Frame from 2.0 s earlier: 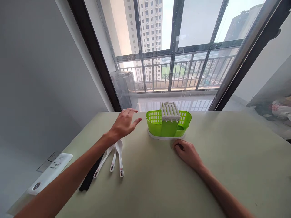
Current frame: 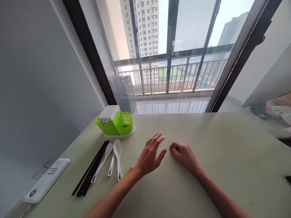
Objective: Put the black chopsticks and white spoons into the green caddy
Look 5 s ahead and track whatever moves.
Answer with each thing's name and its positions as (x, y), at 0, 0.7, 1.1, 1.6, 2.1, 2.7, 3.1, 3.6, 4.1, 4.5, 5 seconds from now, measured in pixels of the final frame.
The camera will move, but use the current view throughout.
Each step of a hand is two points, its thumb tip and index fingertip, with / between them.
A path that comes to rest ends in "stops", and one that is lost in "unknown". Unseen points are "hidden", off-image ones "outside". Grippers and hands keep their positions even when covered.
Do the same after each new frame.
left hand: (166, 151)/(168, 138) (180, 146)/(182, 142) (179, 145)/(182, 137) (176, 143)/(177, 135) (169, 138)/(172, 133) (171, 144)/(176, 138) (173, 148)/(176, 138) (174, 147)/(176, 137) (175, 150)/(176, 137) (176, 152)/(178, 140) (174, 155)/(177, 140)
right hand: (174, 149)/(171, 152) (172, 149)/(170, 154) (174, 145)/(171, 147) (174, 143)/(172, 142) (177, 140)/(174, 141) (176, 143)/(172, 144) (175, 145)/(169, 145) (175, 144)/(170, 143) (174, 145)/(170, 144) (176, 150)/(169, 151) (174, 151)/(167, 150)

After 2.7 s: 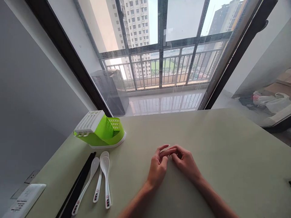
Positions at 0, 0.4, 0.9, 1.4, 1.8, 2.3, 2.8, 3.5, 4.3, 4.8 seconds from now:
left hand: (168, 156)/(174, 148) (170, 160)/(173, 148) (172, 160)/(173, 147) (173, 163)/(173, 147) (173, 166)/(175, 151) (172, 169)/(174, 150) (171, 167)/(173, 149) (155, 177)/(158, 163) (66, 201)/(58, 189) unknown
right hand: (173, 153)/(168, 154) (172, 156)/(166, 156) (172, 155)/(167, 154) (171, 155)/(167, 155) (173, 161)/(166, 163) (172, 163)/(164, 163) (171, 161)/(165, 161) (170, 159)/(168, 162) (173, 162)/(169, 164) (174, 162)/(170, 164)

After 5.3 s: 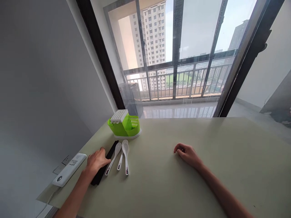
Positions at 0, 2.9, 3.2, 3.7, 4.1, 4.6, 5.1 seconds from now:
bunch of black chopsticks: (105, 162) (139, 166) (153, 170) (164, 176) (164, 175) (163, 174) (159, 170)
left hand: (108, 159)/(105, 155) (145, 162)/(145, 163) (156, 166)/(158, 161) (164, 175)/(166, 159) (165, 172)/(165, 159) (165, 169)/(161, 159) (139, 156)/(137, 151)

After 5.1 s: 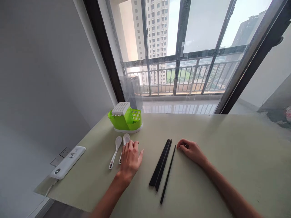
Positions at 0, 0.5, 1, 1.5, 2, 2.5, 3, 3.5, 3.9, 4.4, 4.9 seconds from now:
green utensil caddy: (125, 119) (125, 119) (125, 119) (125, 119) (125, 119) (125, 119) (125, 119) (125, 119) (126, 119) (142, 119) (175, 120)
three white spoons: (120, 150) (121, 148) (122, 147) (131, 146) (175, 153) (185, 156) (185, 159) (188, 169) stops
left hand: (141, 150)/(139, 145) (125, 151)/(119, 145) (123, 150)/(117, 150) (129, 150)/(129, 150) (171, 158)/(171, 155) (178, 163)/(180, 158) (183, 169)/(181, 159) (187, 159)/(177, 150) (132, 112)/(121, 105) (149, 115)/(144, 109) (190, 122)/(183, 112)
right hand: (181, 147)/(178, 149) (181, 146)/(179, 149) (181, 147)/(178, 149) (181, 147)/(178, 149) (184, 136)/(179, 136) (179, 142)/(176, 143) (176, 144)/(175, 145) (177, 145)/(175, 146) (179, 141)/(177, 141) (182, 137)/(181, 139) (186, 137)/(185, 139)

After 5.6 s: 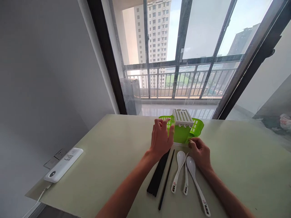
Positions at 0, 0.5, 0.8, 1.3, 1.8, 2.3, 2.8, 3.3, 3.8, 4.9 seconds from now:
pair of black chopsticks: (167, 179) (167, 179) (167, 179) (167, 179) (167, 179) (167, 179) (167, 179) (167, 179) (167, 179) (163, 174)
left hand: (172, 127)/(170, 120) (150, 138)/(147, 143) (147, 142)/(143, 146) (149, 148)/(146, 150) (151, 149)/(149, 153) (154, 151)/(153, 155) (155, 151)/(153, 156) (156, 153)/(156, 157) (157, 153)/(157, 155) (161, 154)/(159, 152)
right hand: (191, 142)/(189, 143) (191, 142)/(191, 146) (191, 142)/(193, 148) (193, 141)/(193, 147) (192, 141)/(196, 149) (192, 143)/(197, 150) (188, 141)/(196, 150) (172, 174)/(184, 184) (170, 176)/(177, 189) (164, 163)/(173, 172)

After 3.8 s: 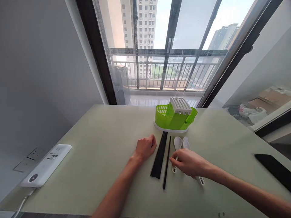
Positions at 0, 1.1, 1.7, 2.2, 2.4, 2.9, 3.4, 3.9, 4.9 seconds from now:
pair of black chopsticks: (167, 162) (163, 159) (165, 159) (166, 160) (170, 162) (178, 140) (180, 141) (179, 144) (192, 96)
left hand: (154, 141)/(154, 143) (159, 141)/(156, 140) (158, 141)/(156, 141) (159, 141)/(156, 140) (158, 139)/(156, 140) (165, 137)/(172, 144) (177, 153)/(177, 153) (176, 157)/(176, 156) (150, 129)/(159, 134)
right hand: (171, 160)/(178, 170) (162, 150)/(172, 156) (162, 146)/(170, 155) (163, 145)/(170, 155) (167, 145)/(175, 155) (178, 139)/(188, 147) (180, 143)/(184, 151) (179, 145)/(184, 152) (218, 66)/(207, 80)

